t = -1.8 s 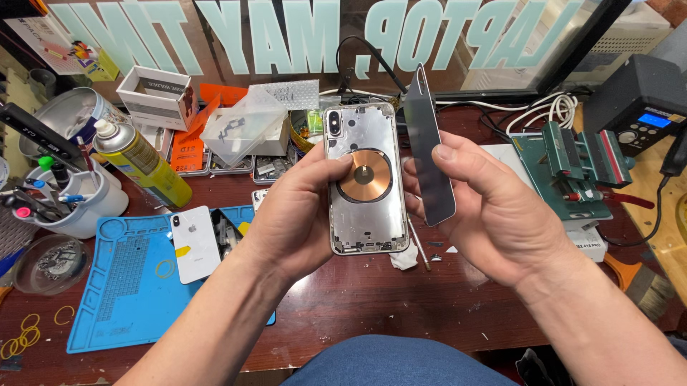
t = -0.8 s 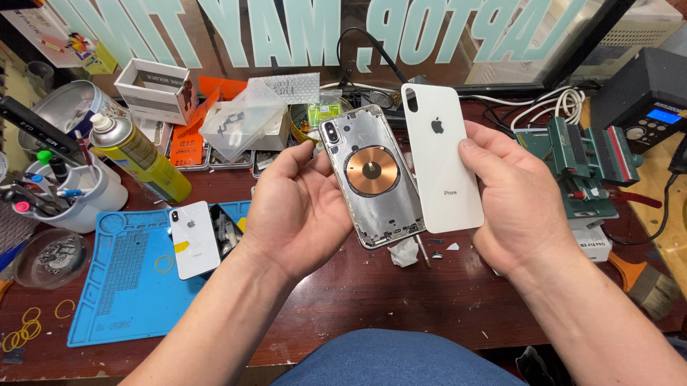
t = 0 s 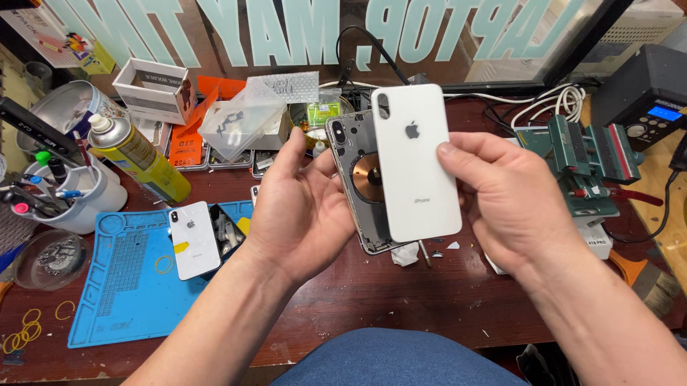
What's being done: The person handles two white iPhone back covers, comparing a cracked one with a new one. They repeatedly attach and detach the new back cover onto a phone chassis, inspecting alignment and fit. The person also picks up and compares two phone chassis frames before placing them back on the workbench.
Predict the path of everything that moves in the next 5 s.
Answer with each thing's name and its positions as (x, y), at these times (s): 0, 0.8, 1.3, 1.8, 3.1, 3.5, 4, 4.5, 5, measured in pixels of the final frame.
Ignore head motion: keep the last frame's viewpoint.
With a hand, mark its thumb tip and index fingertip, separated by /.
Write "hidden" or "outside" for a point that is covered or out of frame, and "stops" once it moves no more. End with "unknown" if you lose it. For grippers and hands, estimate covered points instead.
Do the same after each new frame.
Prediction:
white iPhone back cover: (416, 163) (386, 188) (387, 191) (380, 192) (355, 168) (375, 150) (356, 164) hidden hidden
iPhone with exposed copper coil: (363, 182) (384, 190) (385, 194) (379, 194) (354, 170) (365, 152) (356, 166) (339, 164) (340, 174)
left hand: (298, 125)/(370, 129) (359, 161)/(385, 153) (360, 167)/(383, 157) (355, 163)/(379, 154) (339, 165)/(350, 148) (314, 122)/(366, 136) (343, 164)/(355, 154) (291, 126)/(330, 126) (320, 151)/(336, 144)
right hand: (445, 150)/(438, 144) (404, 171)/(403, 167) (404, 175)/(406, 174) (409, 168)/(399, 166) (393, 191)/(372, 186) (408, 186)/(378, 182) (392, 190)/(378, 175) (372, 203)/(367, 173) (381, 187)/(392, 152)

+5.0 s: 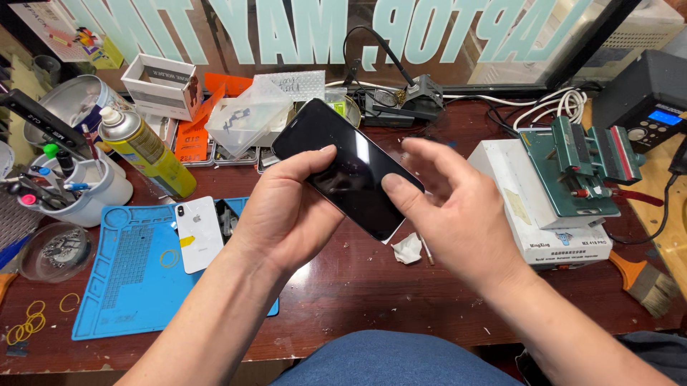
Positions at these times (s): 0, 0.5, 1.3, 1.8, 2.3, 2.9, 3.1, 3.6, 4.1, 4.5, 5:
white iPhone back cover: hidden hidden (383, 171) (403, 159) (387, 172) (393, 152) (393, 167) (398, 187) (402, 191) (393, 177) (378, 179)
iPhone with exposed copper coil: (348, 169) (385, 174) (378, 171) (387, 150) (386, 163) (390, 143) (392, 166) (396, 191) (401, 191) (393, 173) (360, 182)
left hand: (329, 146)/(344, 140) (362, 159)/(375, 165) (373, 153)/(381, 155) (342, 109)/(387, 128) (349, 120)/(359, 124) (362, 137)/(372, 114) (371, 150)/(375, 111) (365, 163)/(378, 151) (374, 184)/(386, 168) (369, 182)/(378, 157) (377, 183)/(374, 159)
right hand: (389, 182)/(400, 148) (409, 179)/(404, 162) (409, 166)/(398, 170) (414, 170)/(383, 166) (420, 151)/(404, 143) (419, 143)/(412, 124) (418, 149)/(409, 132) (418, 156)/(409, 148) (423, 155)/(413, 155) (416, 158)/(408, 146) (361, 214)/(370, 157)

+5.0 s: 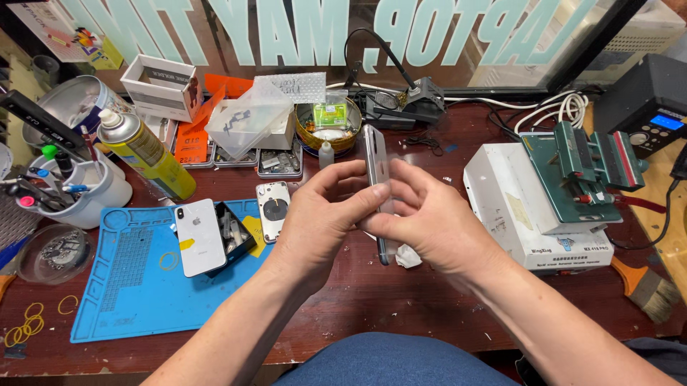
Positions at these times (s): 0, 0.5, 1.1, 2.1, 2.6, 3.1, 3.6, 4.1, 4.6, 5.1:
white iPhone back cover: (382, 182) (366, 186) (331, 198) (312, 204) (336, 222) (375, 211) (356, 189) (336, 171) (355, 176) (346, 183)
iPhone with exposed copper coil: (376, 191) (357, 191) (281, 199) (116, 296) (120, 288) stops
cracked white iPhone with yellow sticker: (200, 237) (200, 237) (200, 237) (200, 237) (197, 235) (204, 235) (211, 212) (304, 165) (330, 179) (327, 181)
left hand: (381, 187)/(378, 162) (368, 202)/(372, 154) (312, 199)/(320, 165) (160, 254)/(123, 251) (221, 239)/(175, 226) (191, 229)/(194, 228) (188, 211)/(205, 205) (298, 180)/(305, 168) (308, 174)/(316, 169) (324, 188)/(320, 177)
right hand: (366, 218)/(373, 160) (375, 219)/(367, 159) (335, 212)/(328, 164) (303, 211)/(314, 199) (327, 229)/(337, 215) (374, 214)/(375, 200) (355, 197)/(369, 159) (325, 211)/(354, 137) (345, 214)/(367, 138) (337, 228)/(350, 150)

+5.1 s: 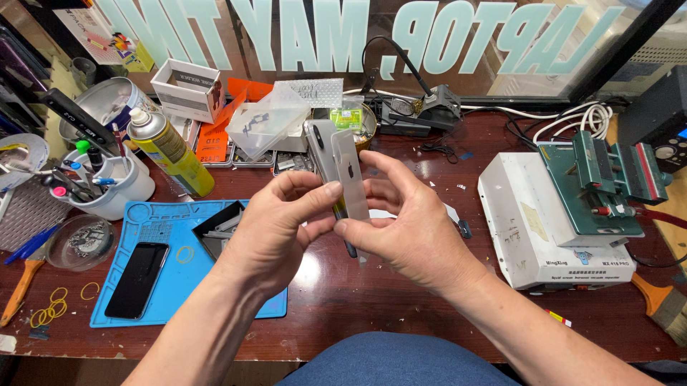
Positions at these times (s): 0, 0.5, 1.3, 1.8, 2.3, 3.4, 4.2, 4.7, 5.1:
white iPhone back cover: (351, 184) (341, 177) (311, 161) (313, 160) (328, 182) (332, 180) (370, 210) (375, 214) (377, 214)
cracked white iPhone with yellow sticker: (328, 180) (319, 165) (301, 166) (304, 166) (324, 187) (330, 183) (371, 210) (375, 214) (376, 216)
left hand: (329, 188)/(328, 179) (328, 203)/(341, 148) (280, 173)/(326, 125) (283, 164)/(330, 133) (331, 176)/(355, 157) (330, 160)/(363, 151) (366, 188)/(394, 179) (373, 199)/(399, 176) (372, 197)/(401, 177)
right hand: (339, 228)/(357, 153) (346, 239)/(357, 140) (313, 219)/(320, 140) (309, 216)/(325, 141) (328, 204)/(351, 148) (371, 193)/(376, 180) (356, 142)/(360, 130) (364, 148)/(367, 135) (366, 152)/(371, 139)

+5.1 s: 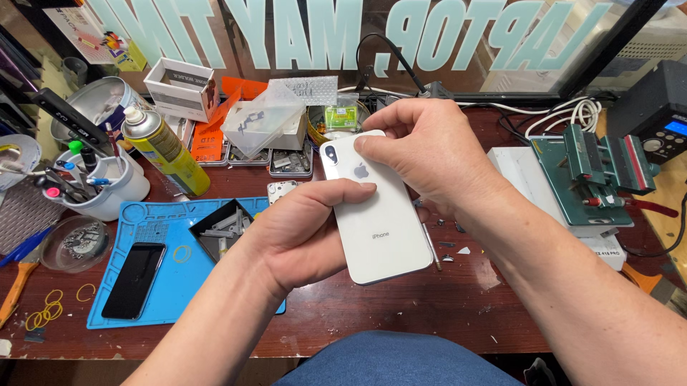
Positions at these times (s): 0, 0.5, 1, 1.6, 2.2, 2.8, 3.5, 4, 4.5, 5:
white iPhone back cover: (374, 207) (367, 204) (352, 181) (344, 153) (358, 186) (355, 149) (357, 200) stops
cracked white iPhone with yellow sticker: (374, 208) (368, 205) (350, 179) (341, 148) (357, 185) (345, 155) (357, 201) (357, 204) stops
left hand: (368, 189)/(397, 170) (372, 200)/(392, 177) (361, 184)/(384, 176) (348, 171)/(356, 164) (367, 190)/(387, 182) (353, 180)/(364, 194) (357, 188)/(383, 166) (355, 187)/(385, 166) (353, 183)/(385, 170) (351, 179)/(386, 174)
right hand: (362, 145)/(365, 133) (358, 144)/(358, 124) (356, 129)/(360, 101) (361, 134)/(360, 98) (365, 128)/(370, 111) (340, 158)/(363, 111) (372, 142)/(367, 118) (370, 148)/(369, 123) (372, 149)/(371, 125) (370, 150)/(372, 128)

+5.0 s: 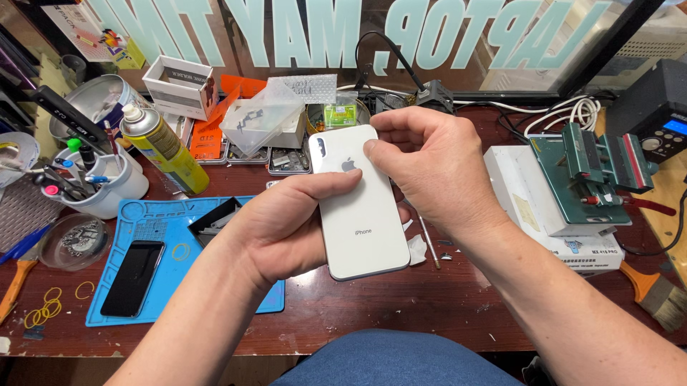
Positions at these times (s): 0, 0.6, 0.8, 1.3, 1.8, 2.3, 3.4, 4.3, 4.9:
white iPhone back cover: (357, 202) (357, 203) (357, 203) (321, 191) (318, 180) (346, 190) (412, 197) (388, 142) (386, 160)
cracked white iPhone with yellow sticker: (357, 204) (356, 205) (357, 205) (300, 201) (204, 209) (215, 222) (237, 216) stops
phone chassis with black coil: (274, 195) (274, 195) (274, 195) (274, 195) (274, 195) (274, 195) (296, 195) (367, 109) (372, 124)
left hand: (352, 175)/(387, 170) (354, 186)/(385, 171) (353, 186)/(380, 168) (283, 145)/(333, 154) (247, 212)/(254, 203) (231, 226)/(232, 223) (302, 206)/(257, 187) (338, 150)/(337, 146) (329, 134)/(378, 137)
right hand: (371, 147)/(372, 125) (369, 150)/(369, 126) (369, 149)/(369, 125) (322, 234)/(334, 167) (313, 207)/(324, 166) (339, 215)/(355, 176) (406, 219)/(417, 187) (375, 198)/(418, 116) (382, 205)/(413, 142)

